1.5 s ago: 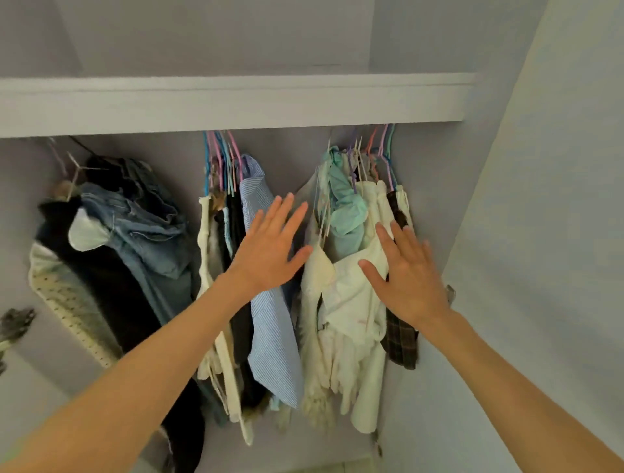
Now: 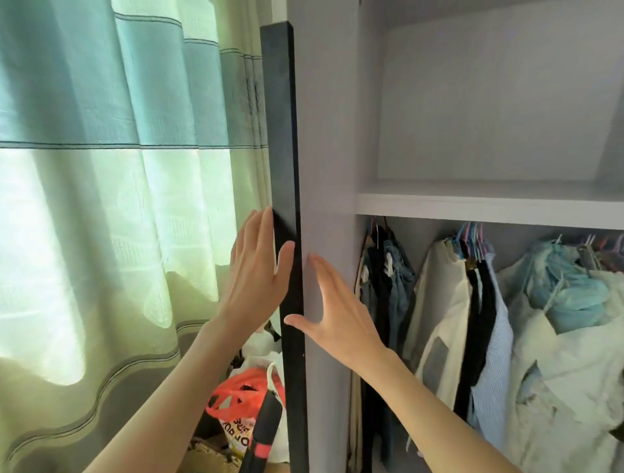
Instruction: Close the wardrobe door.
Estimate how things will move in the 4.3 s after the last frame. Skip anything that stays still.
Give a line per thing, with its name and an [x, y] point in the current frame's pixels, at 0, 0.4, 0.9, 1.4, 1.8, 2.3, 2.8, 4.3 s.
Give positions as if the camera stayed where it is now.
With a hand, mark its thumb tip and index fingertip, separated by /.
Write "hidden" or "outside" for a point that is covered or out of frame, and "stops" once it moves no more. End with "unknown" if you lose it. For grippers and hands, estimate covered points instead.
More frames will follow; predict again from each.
wardrobe door with long black handle: [314, 239] [375, 229] [453, 214] [440, 202] [427, 188] [435, 184] stops
left hand: [290, 241]/[272, 208] [383, 252]/[373, 201] [525, 238]/[521, 192] [494, 235]/[514, 189] [482, 232]/[499, 191] [525, 220]/[532, 190] outside outside
right hand: [279, 315]/[309, 247] [359, 304]/[383, 251] [504, 282]/[535, 239] [520, 251]/[538, 217] [509, 249]/[533, 207] [570, 248]/[588, 216] outside outside

